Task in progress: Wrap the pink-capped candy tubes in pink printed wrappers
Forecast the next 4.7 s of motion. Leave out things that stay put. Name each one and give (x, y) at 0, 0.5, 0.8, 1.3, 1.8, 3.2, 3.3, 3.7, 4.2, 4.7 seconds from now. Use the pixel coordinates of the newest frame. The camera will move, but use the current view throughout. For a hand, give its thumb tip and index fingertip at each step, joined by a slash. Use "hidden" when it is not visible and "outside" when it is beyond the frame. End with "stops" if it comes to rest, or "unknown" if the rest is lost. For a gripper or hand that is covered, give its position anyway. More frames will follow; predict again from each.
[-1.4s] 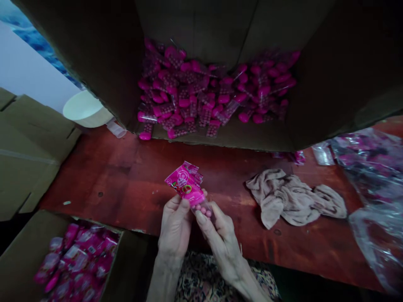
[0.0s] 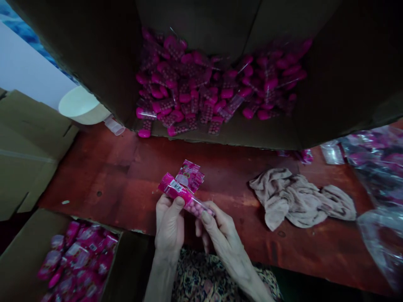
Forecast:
pink-capped candy tube: (198, 208) (200, 203) (206, 210) (196, 204) (205, 207) hidden hidden hidden hidden hidden
pink printed wrapper: (175, 190) (182, 190) (189, 196) (184, 187) (195, 195) hidden hidden hidden hidden hidden
left hand: (184, 195)/(183, 192) (201, 203)/(200, 197) (203, 209)/(205, 195) (189, 194)/(191, 190) (202, 207)/(204, 199) unknown
right hand: (201, 212)/(195, 219) (205, 207)/(197, 214) (206, 214)/(198, 199) (198, 219)/(206, 188) (202, 219)/(204, 195) (277, 200)/(274, 200) (274, 195)/(273, 197) (277, 196)/(278, 189) (277, 197)/(274, 195) (280, 198)/(274, 196)

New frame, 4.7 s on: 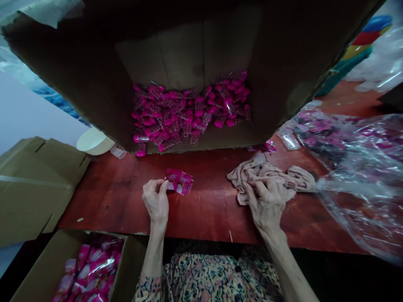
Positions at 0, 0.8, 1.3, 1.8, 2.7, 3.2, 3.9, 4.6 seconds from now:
pink-capped candy tube: (195, 138) (195, 138) (195, 138) (195, 138) (187, 171) (199, 181) (208, 177) (208, 177)
pink printed wrapper: (173, 180) (192, 193) (185, 191) (159, 191) (154, 182) (162, 179) (178, 182) (182, 190)
left hand: (166, 181)/(166, 183) (194, 191)/(193, 189) (188, 191)/(187, 191) (160, 185)/(159, 186) (154, 177)/(153, 178) (162, 174)/(161, 174) (180, 180)/(171, 178) (179, 187)/(177, 192)
right hand: (249, 183)/(248, 184) (199, 197)/(204, 210) (195, 196)/(196, 210) (189, 148)/(187, 151) (185, 174)/(187, 161) (198, 185)/(199, 173) (190, 182)/(185, 186) (191, 185)/(186, 190)

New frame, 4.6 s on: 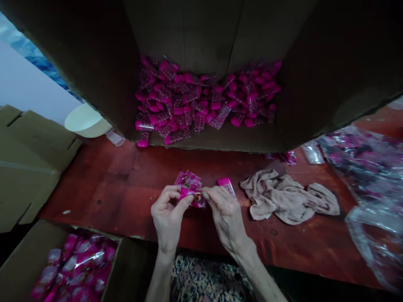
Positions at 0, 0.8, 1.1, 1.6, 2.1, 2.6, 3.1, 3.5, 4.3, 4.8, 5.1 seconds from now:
pink-capped candy tube: (226, 187) (226, 187) (223, 193) (219, 205) (219, 205) (213, 203) (214, 201) (207, 196) stops
pink printed wrapper: (192, 197) (187, 195) (187, 193) (193, 197) (196, 197) (192, 191) (193, 187) (185, 185) (190, 183) (189, 182) (197, 184)
left hand: (190, 195)/(187, 201) (177, 187)/(182, 192) (180, 187)/(184, 190) (187, 191)/(189, 189) (194, 194)/(194, 190) (204, 194)/(186, 180) (204, 193)/(203, 188) (203, 192)/(199, 191) (202, 198)/(204, 195) (198, 192)/(202, 190) (204, 192)/(208, 190)
right hand: (204, 193)/(196, 197) (224, 187)/(224, 179) (217, 198)/(220, 184) (211, 207)/(211, 192) (213, 208)/(209, 197) (210, 204)/(205, 193) (212, 205)/(208, 192) (215, 201)/(209, 196) (211, 208)/(205, 207) (211, 206)/(205, 204) (210, 205)/(204, 208)

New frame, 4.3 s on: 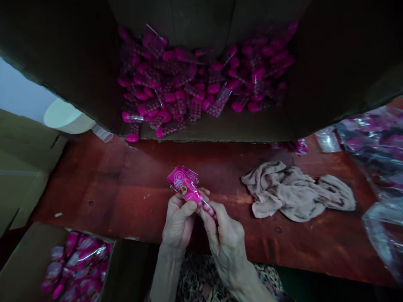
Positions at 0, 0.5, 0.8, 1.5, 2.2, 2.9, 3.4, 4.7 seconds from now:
pink-capped candy tube: (202, 203) (202, 202) (203, 200) (197, 202) (199, 201) (192, 202) (196, 204) (191, 206)
pink printed wrapper: (183, 184) (182, 182) (192, 183) (188, 183) (189, 185) (179, 185) (185, 186) (176, 193)
left hand: (197, 201)/(199, 197) (192, 194)/(197, 190) (200, 193)/(204, 190) (191, 195)/(194, 196) (193, 200)/(198, 218) (186, 193)/(193, 190) (188, 194)/(194, 190) (183, 201)/(189, 197)
right hand: (207, 212)/(201, 209) (208, 208)/(201, 206) (207, 207)/(200, 210) (202, 206)/(194, 209) (203, 201)/(196, 212) (191, 208)/(186, 210) (195, 211)/(193, 226) (187, 212)/(179, 225)

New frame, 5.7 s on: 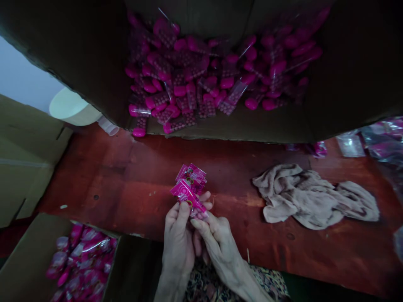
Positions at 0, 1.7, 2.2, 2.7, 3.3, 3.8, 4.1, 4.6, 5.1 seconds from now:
pink printed wrapper: hidden hidden hidden (192, 183) (189, 181) (189, 187) (191, 187) (215, 182) (203, 191)

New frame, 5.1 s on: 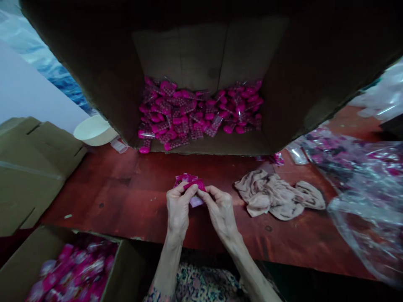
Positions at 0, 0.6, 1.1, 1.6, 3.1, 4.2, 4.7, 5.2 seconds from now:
pink-capped candy tube: (215, 125) (215, 125) (215, 125) (220, 127) (208, 169) (208, 169) (208, 169) (198, 185)
pink printed wrapper: (195, 186) (184, 180) (162, 178) (157, 176) (172, 183) (177, 182) (178, 186) (170, 184)
left hand: (197, 184)/(197, 182) (185, 176)/(185, 175) (161, 172)/(159, 174) (152, 174)/(150, 171) (167, 177)/(169, 180) (177, 180)/(176, 179) (169, 180)/(170, 181) (164, 179)/(166, 180)
right hand: (199, 189)/(195, 194) (192, 186)/(191, 187) (210, 129)/(211, 121) (215, 124)/(219, 125) (182, 186)/(185, 192) (187, 184)/(188, 185) (204, 176)/(202, 177) (198, 190)/(202, 182)

